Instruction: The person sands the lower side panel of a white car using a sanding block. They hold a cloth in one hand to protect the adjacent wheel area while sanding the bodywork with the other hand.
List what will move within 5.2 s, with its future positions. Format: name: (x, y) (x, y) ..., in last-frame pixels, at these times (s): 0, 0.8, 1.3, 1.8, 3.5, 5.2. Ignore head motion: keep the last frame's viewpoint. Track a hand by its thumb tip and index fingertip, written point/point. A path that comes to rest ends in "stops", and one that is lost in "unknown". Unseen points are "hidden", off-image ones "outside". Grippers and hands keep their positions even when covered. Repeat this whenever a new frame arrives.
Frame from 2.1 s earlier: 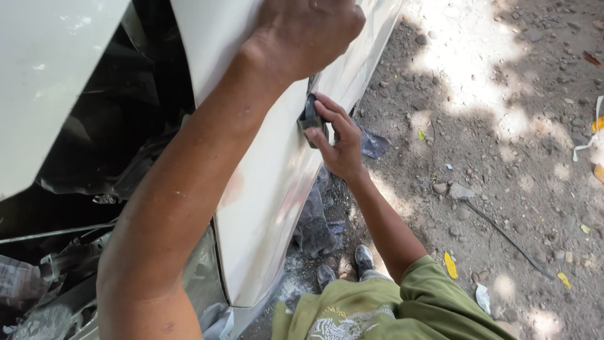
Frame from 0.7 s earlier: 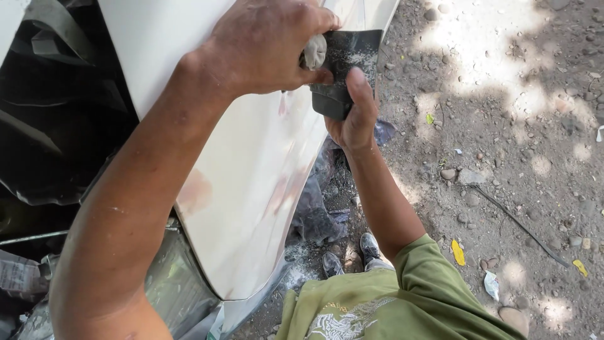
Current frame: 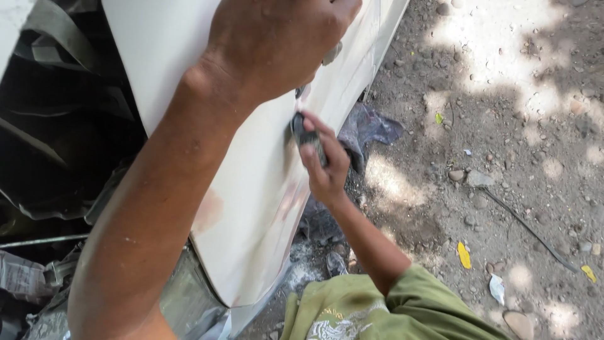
dark folded sandpaper: (308, 138) (303, 152) (305, 147) (305, 143) (305, 150) (300, 165)
crumpled grey cloth: (320, 68) (312, 86) (309, 93) hidden hidden hidden
right hand: (309, 149)/(306, 128) (300, 166)/(301, 141) (296, 170)/(298, 144) (297, 170)/(298, 144) (300, 171)/(300, 146) (296, 172)/(297, 149)

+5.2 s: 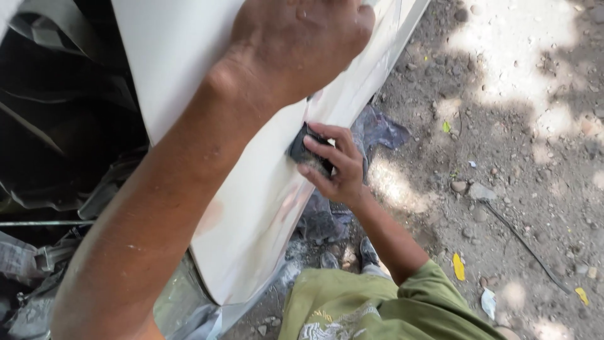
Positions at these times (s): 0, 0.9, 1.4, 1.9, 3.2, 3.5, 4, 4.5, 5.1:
dark folded sandpaper: (310, 150) (314, 134) (313, 135) (313, 137) (323, 111) (327, 95) (332, 103) (333, 100) (324, 128)
right hand: (304, 157)/(308, 132) (305, 154)/(312, 126) (303, 157)/(312, 131) (307, 154)/(313, 126) (314, 123)/(317, 107) (315, 118)/(319, 103) (314, 125)/(321, 108) stops

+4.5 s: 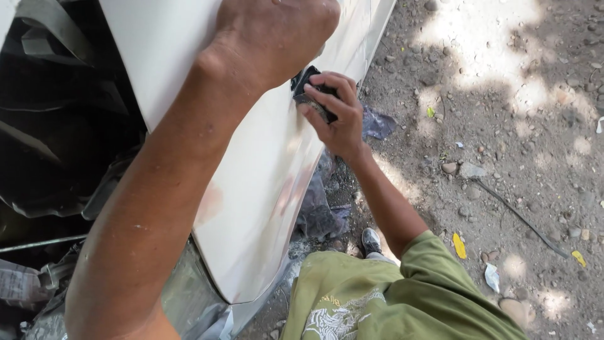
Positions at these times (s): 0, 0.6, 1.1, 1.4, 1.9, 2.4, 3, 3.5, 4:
dark folded sandpaper: (312, 92) (308, 119) (304, 121) (307, 113) (305, 110) (302, 156) (403, 193) (400, 227) (362, 252)
crumpled grey cloth: hidden hidden (311, 53) (313, 58) (304, 63) (294, 70) (301, 237) (305, 331) (388, 299)
left hand: (302, 20)/(301, 21) (302, 21)/(295, 24) (294, 17)/(289, 23) (298, 22)/(298, 24) (290, 25)/(291, 25) (278, 39)/(285, 39) (338, 173)/(326, 177) (306, 275)/(292, 255) (393, 280)/(385, 264)
right hand: (297, 120)/(301, 100) (301, 121)/(303, 104) (298, 124)/(300, 106) (297, 123)/(299, 106) (296, 122)/(297, 106) (302, 165)/(298, 147) (399, 203)/(393, 187) (400, 233)/(390, 220) (374, 228)/(368, 226)

